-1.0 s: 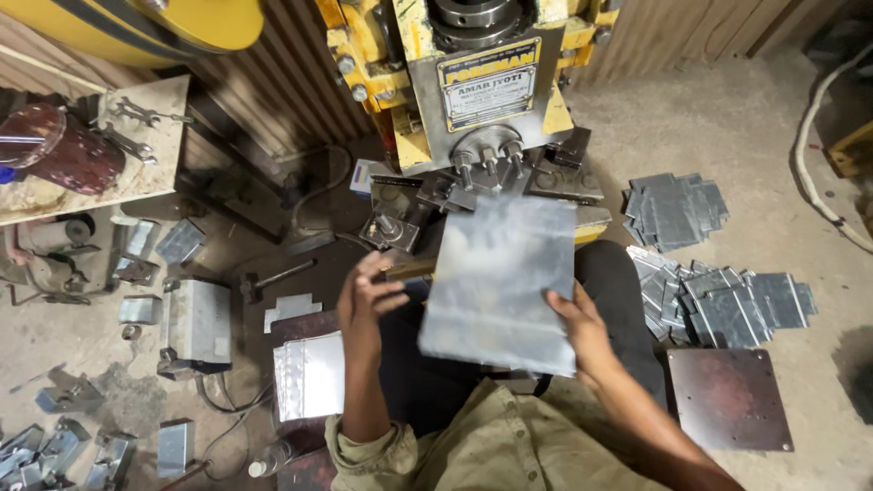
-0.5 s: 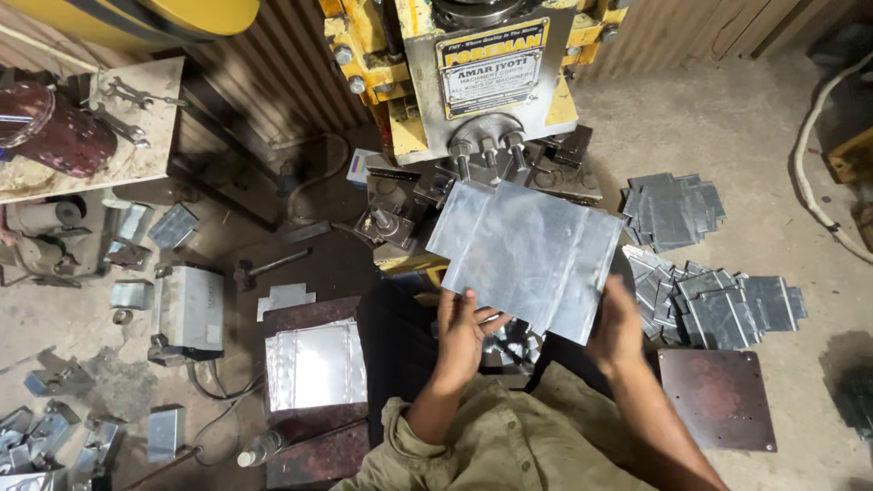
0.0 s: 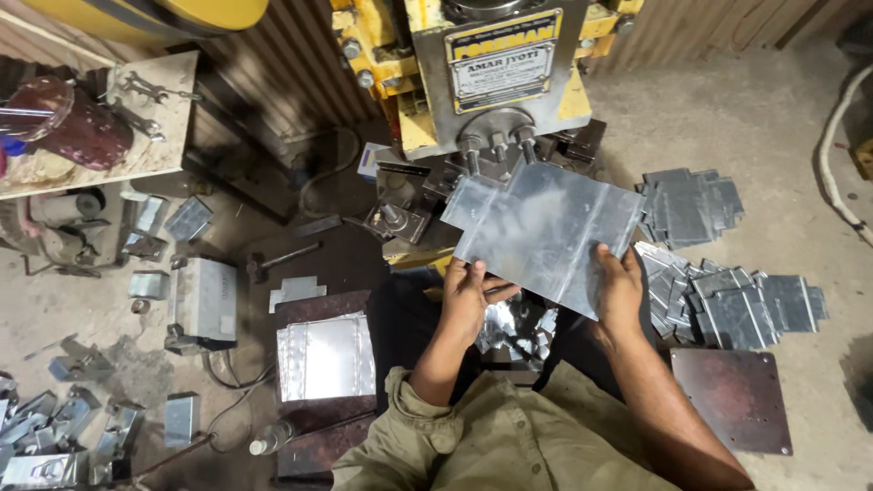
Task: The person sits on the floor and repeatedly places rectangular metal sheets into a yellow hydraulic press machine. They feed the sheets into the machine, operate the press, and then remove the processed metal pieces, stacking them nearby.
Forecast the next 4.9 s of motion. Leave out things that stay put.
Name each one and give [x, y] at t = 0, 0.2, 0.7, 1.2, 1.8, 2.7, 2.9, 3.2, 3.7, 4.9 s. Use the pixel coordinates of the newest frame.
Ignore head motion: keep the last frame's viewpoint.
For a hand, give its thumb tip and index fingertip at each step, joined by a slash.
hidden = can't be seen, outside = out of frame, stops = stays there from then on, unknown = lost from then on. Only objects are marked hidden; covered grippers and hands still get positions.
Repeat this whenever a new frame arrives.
notched grey metal sheet: [543, 237] [545, 235] [531, 256] [516, 262] [515, 240] [541, 244] [536, 233] [536, 230] [537, 224] [686, 312]
left hand: [479, 260]/[482, 252] [481, 257]/[485, 254] [412, 252]/[440, 251] [464, 334]/[456, 318] [453, 295]/[451, 282] [475, 280]/[477, 263] [461, 257]/[477, 252] [463, 253]/[473, 248] [459, 246]/[469, 240] [321, 367]/[326, 371]
right hand: [603, 245]/[603, 234] [604, 247]/[604, 232] [601, 255]/[592, 243] [558, 314]/[559, 285] [543, 266]/[546, 248] [617, 273]/[596, 267] [596, 264]/[580, 256] [595, 258]/[576, 249] [596, 250]/[569, 244] [701, 258]/[668, 245]

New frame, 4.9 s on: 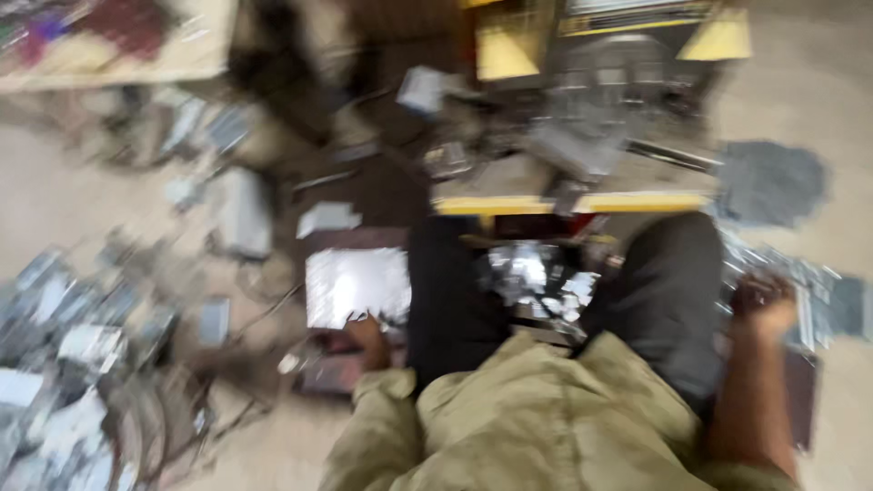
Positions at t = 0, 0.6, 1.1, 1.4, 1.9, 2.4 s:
shiny rectangular metal sheet: [357, 286] [357, 286] [348, 289] [347, 286] [348, 292] [339, 300]
left hand: [349, 306]/[353, 310] [378, 307]/[383, 314] [370, 310]/[376, 325] [374, 319]/[371, 323] [364, 307]/[366, 318] [356, 332]/[360, 350]
right hand: [806, 257]/[766, 235] [653, 261]/[651, 253] [569, 264]/[560, 263] [530, 281]/[522, 277] [416, 317]/[415, 308] [386, 292]/[385, 283]

